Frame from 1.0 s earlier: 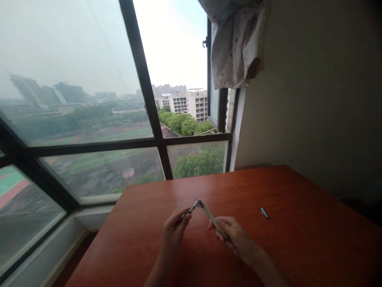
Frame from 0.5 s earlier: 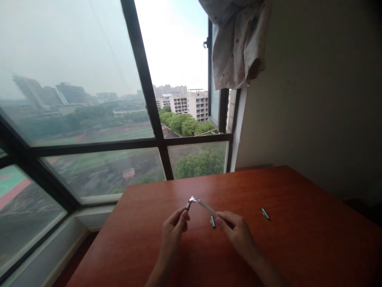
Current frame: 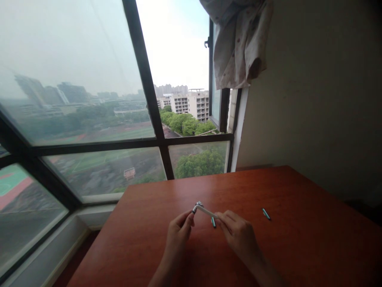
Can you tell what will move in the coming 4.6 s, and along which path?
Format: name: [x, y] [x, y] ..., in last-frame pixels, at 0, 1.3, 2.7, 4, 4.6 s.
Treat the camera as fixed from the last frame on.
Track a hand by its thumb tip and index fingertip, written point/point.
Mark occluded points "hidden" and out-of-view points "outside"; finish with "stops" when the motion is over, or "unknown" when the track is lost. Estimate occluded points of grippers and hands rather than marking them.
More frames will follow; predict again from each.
left hand: [194, 215]/[194, 224] [192, 212]/[196, 215] [196, 216]/[201, 222] [193, 215]/[196, 212] [194, 216]/[198, 212]
right hand: [219, 220]/[214, 217] [223, 216]/[217, 214] [221, 217]/[216, 216] [220, 217]/[217, 227] [223, 215]/[216, 217]

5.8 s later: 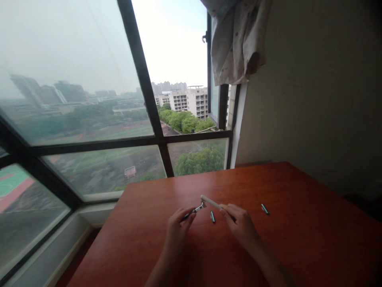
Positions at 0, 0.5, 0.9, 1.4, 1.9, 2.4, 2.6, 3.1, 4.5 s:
right hand: [222, 210]/[217, 212] [222, 213]/[218, 213] [220, 214]/[217, 215] [222, 213]/[219, 215] [223, 210]/[219, 211] [221, 211]/[217, 214] [221, 211]/[217, 214] [221, 212]/[216, 213] [218, 213]/[213, 224]

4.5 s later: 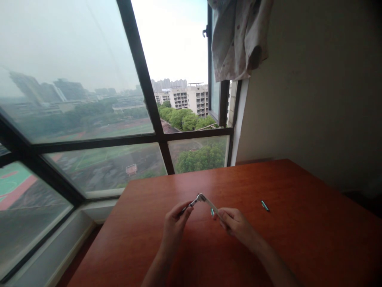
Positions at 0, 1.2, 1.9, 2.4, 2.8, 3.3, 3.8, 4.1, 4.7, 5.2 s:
left hand: [193, 209]/[194, 203] [190, 206]/[190, 201] [191, 206]/[193, 214] [194, 207]/[197, 210] [192, 207]/[195, 213] [191, 207]/[191, 201] [192, 208]/[192, 202] [192, 208]/[192, 202] [195, 209]/[195, 204] [193, 208]/[193, 202]
right hand: [219, 210]/[213, 220] [217, 211]/[211, 221] [219, 212]/[213, 209] [221, 212]/[216, 208] [221, 210]/[215, 208] [223, 209]/[217, 207] [223, 208]/[217, 208] [222, 209]/[217, 209] [221, 208]/[216, 214] [220, 210]/[215, 213]

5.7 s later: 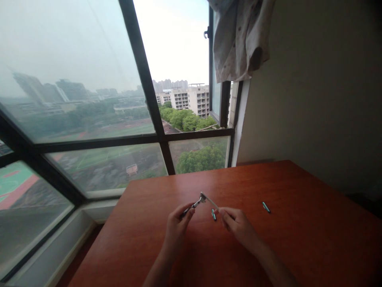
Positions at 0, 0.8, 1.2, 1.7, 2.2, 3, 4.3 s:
silver and black razor handle: [192, 207] [186, 202] [190, 204] [191, 204] [191, 205] [193, 207] [207, 214]
pale toothbrush with dark bristles: [217, 208] [217, 214] [249, 204] [251, 204] [255, 205] [259, 212] [259, 212]
razor cartridge with green strip: [214, 216] [214, 216] [214, 216] [214, 216] [214, 216] [213, 214] [217, 208]
left hand: [195, 210]/[196, 205] [189, 206]/[189, 200] [193, 208]/[193, 202] [194, 208]/[194, 202] [194, 208]/[195, 203] [196, 210]/[198, 205] [208, 219]/[211, 214]
right hand: [220, 210]/[216, 219] [218, 211]/[213, 221] [248, 203]/[246, 203] [254, 205]/[252, 208] [257, 205]/[256, 208] [219, 219]/[216, 216] [225, 213]/[216, 201]

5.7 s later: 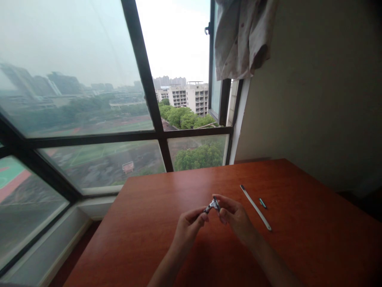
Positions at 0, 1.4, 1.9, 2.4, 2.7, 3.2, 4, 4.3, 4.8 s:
silver and black razor handle: [207, 210] [202, 206] [202, 206] [199, 205] [206, 212] [244, 201] [247, 205] stops
pale toothbrush with dark bristles: [256, 207] [249, 198] [252, 201] [259, 207] [259, 207] [259, 207] [252, 199] [252, 199] [248, 193]
razor cartridge with green strip: [217, 204] [211, 199] [211, 199] [207, 194] [211, 197] [236, 188] [237, 191] stops
left hand: [208, 215]/[211, 214] [203, 210]/[205, 209] [203, 210]/[204, 208] [201, 207]/[202, 207] [206, 211]/[206, 213] [209, 215]/[209, 218] [211, 218]/[212, 220] stops
right hand: [221, 210]/[213, 198] [244, 196]/[242, 193] [254, 201]/[251, 202] [229, 198]/[226, 198] [205, 213]/[204, 213] [245, 201]/[244, 204] [249, 198]/[251, 200] [252, 199]/[254, 203] [247, 197]/[249, 201]

